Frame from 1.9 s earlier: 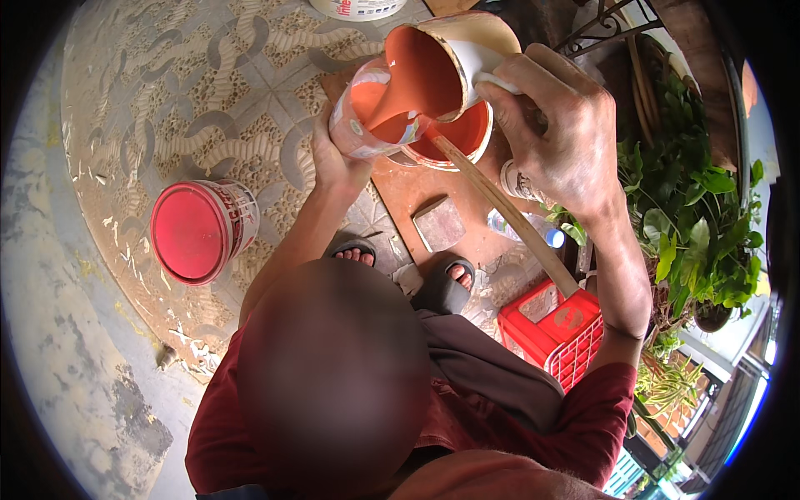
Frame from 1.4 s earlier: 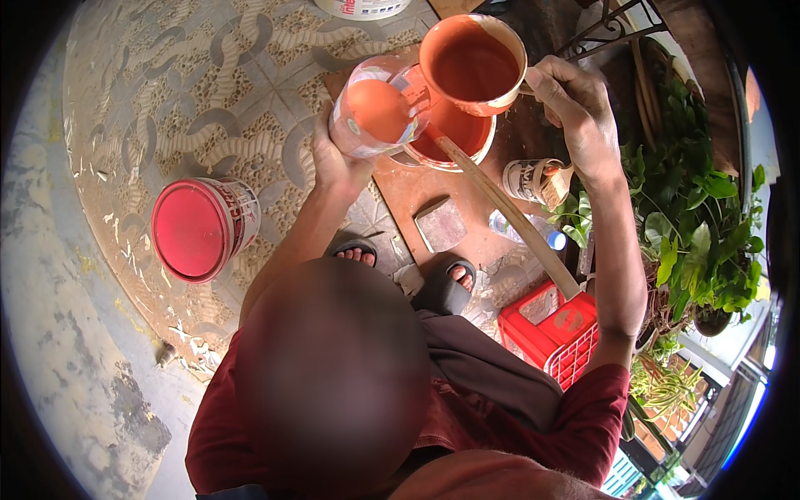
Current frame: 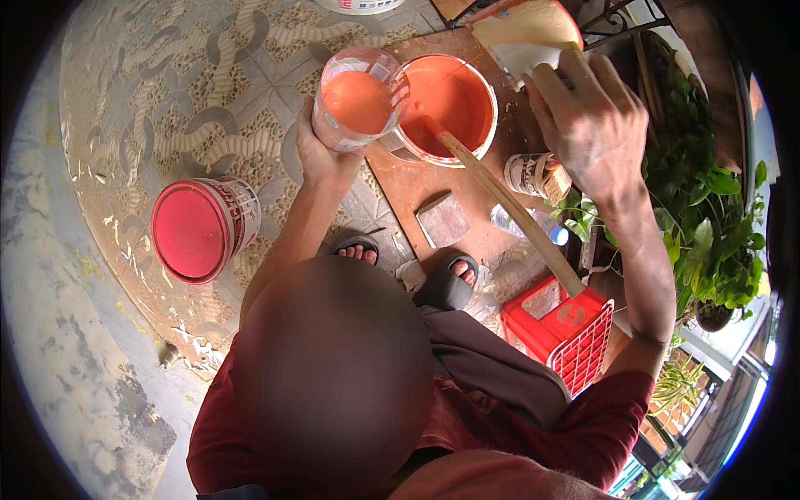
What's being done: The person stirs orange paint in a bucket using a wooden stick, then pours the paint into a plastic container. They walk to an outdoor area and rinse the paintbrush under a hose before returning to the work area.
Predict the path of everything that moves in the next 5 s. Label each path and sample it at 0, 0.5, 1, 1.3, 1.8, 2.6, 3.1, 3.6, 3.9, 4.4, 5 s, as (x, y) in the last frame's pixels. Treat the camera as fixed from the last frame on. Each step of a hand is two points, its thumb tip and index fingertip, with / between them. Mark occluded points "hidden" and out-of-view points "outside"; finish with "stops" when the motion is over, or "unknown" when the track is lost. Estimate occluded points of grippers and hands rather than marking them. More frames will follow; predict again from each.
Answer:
clear plastic paint container: (358, 100) (366, 99) (366, 104) (365, 104) (364, 104) (373, 106) (370, 108) (372, 108) (371, 108) (372, 109) (361, 111)
paint-stained white mug: (528, 40) (487, 93) (485, 97) (492, 99) (490, 86) (495, 94) (498, 88) (500, 88) (504, 86) (501, 94) (511, 92)
right hand: (545, 85)/(552, 84) (508, 125)/(502, 116) (504, 139)/(502, 129) (510, 135)/(509, 130) (503, 131)/(506, 126) (504, 138)/(506, 134) (507, 128)/(511, 127) (507, 126)/(511, 124) (508, 125)/(514, 125) (504, 133)/(506, 128) (512, 134)/(508, 124)

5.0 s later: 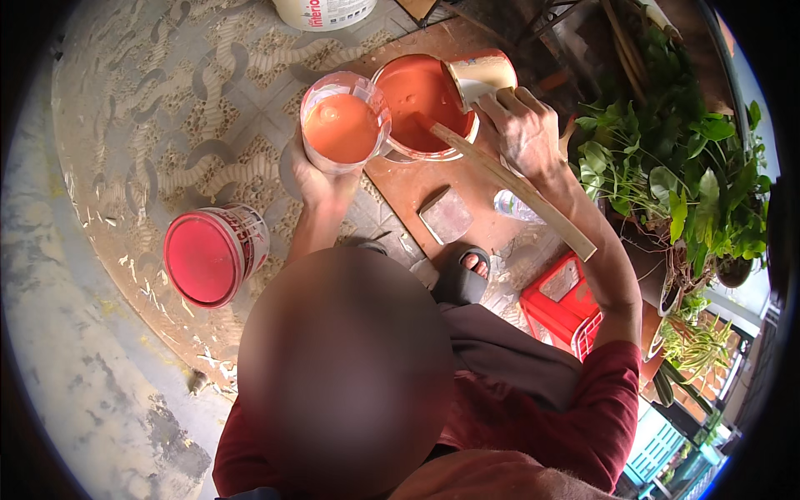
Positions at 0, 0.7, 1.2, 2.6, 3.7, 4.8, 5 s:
clear plastic paint container: (344, 122) (348, 124) (335, 128) (329, 145) (317, 154) (354, 173) (367, 180)
paint-stained white mug: (482, 77) (481, 85) (492, 79) (484, 111) stops
wooden paintbrush: (569, 132) (569, 132) (569, 132) (569, 132) (564, 148) stops
left hand: (298, 127)/(329, 106) (297, 128)/(328, 106) (296, 130)/(329, 108) (317, 137)/(350, 120) (305, 144)/(340, 122) (328, 161)/(364, 146) (327, 167)/(369, 151)
right hand: (494, 119)/(487, 109) (490, 116)/(482, 107) (520, 89)/(516, 102) (452, 132)/(450, 135) (552, 170)/(557, 145) (550, 135)/(561, 131) (553, 131)/(561, 133)

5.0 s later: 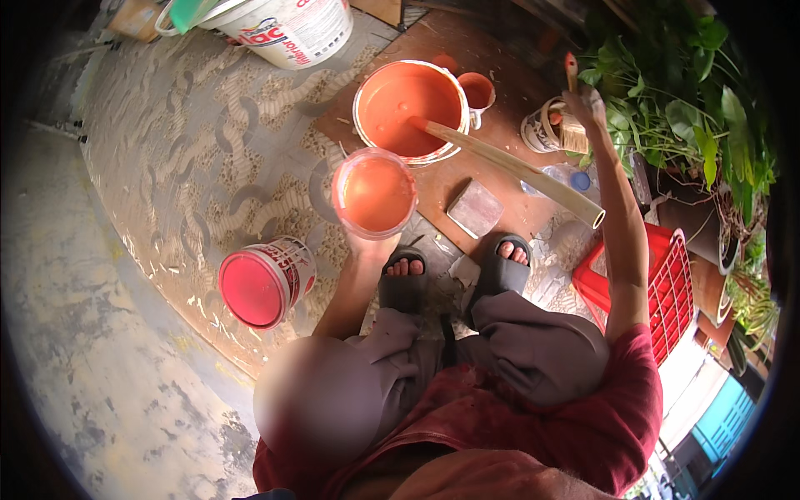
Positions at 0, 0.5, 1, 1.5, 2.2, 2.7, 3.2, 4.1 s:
clear plastic paint container: (374, 194) (404, 210) (441, 232) (453, 219) (451, 201) (451, 192) (445, 183) (445, 183)
wooden paintbrush: (574, 112) (632, 130) (650, 194) (542, 261) (496, 224) (491, 218) (492, 220) hidden
left hand: (338, 190)/(376, 165) (374, 193)/(406, 181) (403, 208)/(441, 202) (427, 195)/(452, 192) (412, 176)/(432, 179) (427, 179)/(418, 177) (405, 180)/(408, 183) unknown
right hand: (564, 95)/(575, 94) (641, 88)/(607, 65) (677, 148)/(647, 110) (514, 259)/(519, 250) (464, 233)/(463, 184) (459, 220)/(461, 175) (467, 218)/(468, 182) unknown

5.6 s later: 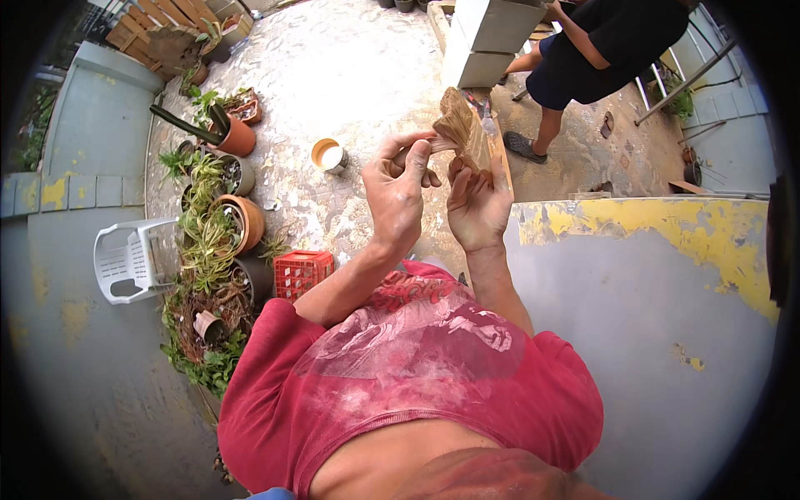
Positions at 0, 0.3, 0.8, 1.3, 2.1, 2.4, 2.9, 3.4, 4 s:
wooden paintbrush: (468, 140) (519, 91) (578, 76) (599, 97) (600, 59) (616, 63) (641, 103) (642, 76) (634, 45)
left hand: (424, 143)/(430, 136) (485, 77)/(492, 77) (558, 57)/(562, 61) (593, 70)/(584, 60) (597, 40)/(590, 39) (613, 43)/(608, 42) (629, 88)/(624, 87) (639, 64)/(638, 65) (633, 36)/(628, 37)
right hand: (503, 158)/(473, 139) (549, 122)/(523, 108) (595, 107)/(579, 85) (614, 112)/(610, 98) (603, 55)/(612, 56) (622, 58)/(628, 59) (638, 100)/(641, 99) (641, 80)/(646, 78) (635, 48)/(630, 49)

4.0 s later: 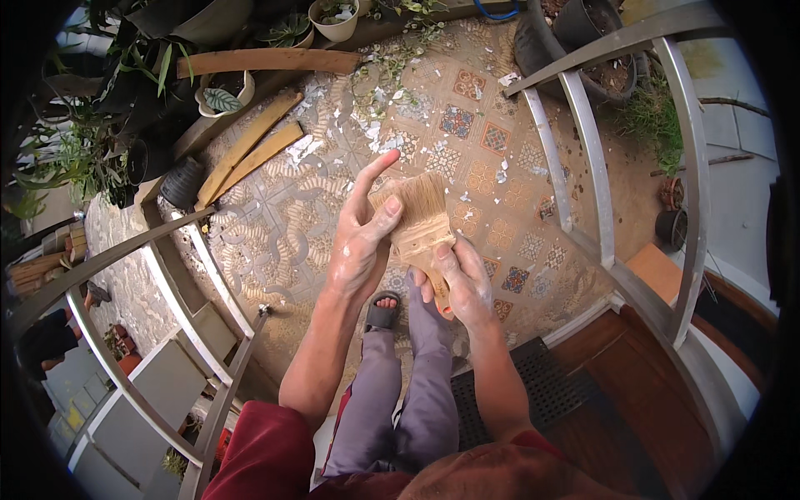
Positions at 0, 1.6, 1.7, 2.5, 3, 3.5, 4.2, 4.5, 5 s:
wooden paintbrush: (422, 235) outside outside outside outside outside outside outside outside
blue garden hose: (496, 12) (496, 12) (496, 12) (496, 12) (496, 12) (496, 12) (496, 12) outside outside
left hand: (401, 202)/(406, 165) outside outside outside outside outside outside outside outside
right hand: (437, 244)/(414, 240) outside outside outside outside outside outside outside outside

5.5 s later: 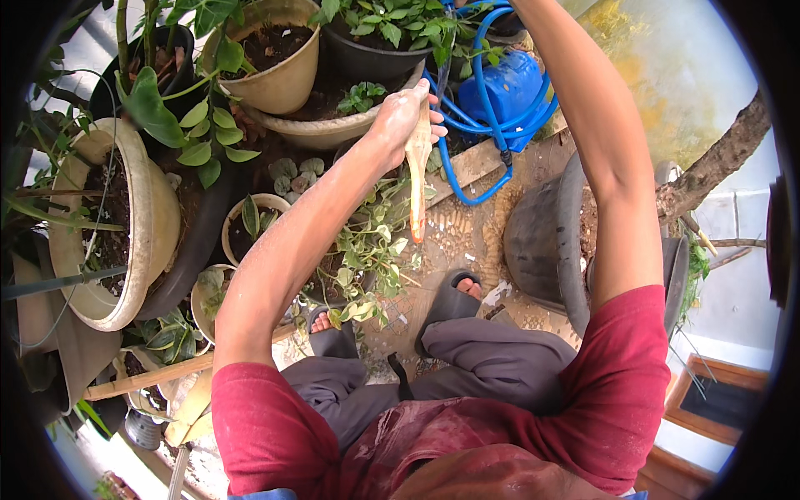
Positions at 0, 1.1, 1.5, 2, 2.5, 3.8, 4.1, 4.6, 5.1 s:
wooden paintbrush: (419, 150) (457, 124) (464, 117) (452, 111) (470, 97) (450, 106) (450, 103) (449, 110) (460, 108)
blue garden hose: (490, 94) (512, 102) (518, 95) (511, 100) (510, 95) (498, 108) (497, 109) (498, 107) (503, 103)
left hand: (425, 82)/(435, 103) (466, 72)/(470, 85) (478, 81)/(482, 86) (461, 66)/(462, 65) (476, 47)/(479, 41) (463, 55)/(463, 59) (458, 60)/(452, 62) (470, 81)/(462, 82) (478, 82)/(476, 78)
right hand: outside/(444, 1) (480, 27)/(465, 20) (480, 40)/(466, 33) (478, 55)/(467, 46) (484, 74)/(471, 66) (463, 70)/(456, 61) (464, 72)/(456, 61) (474, 69)/(465, 59) (469, 44)/(470, 33)

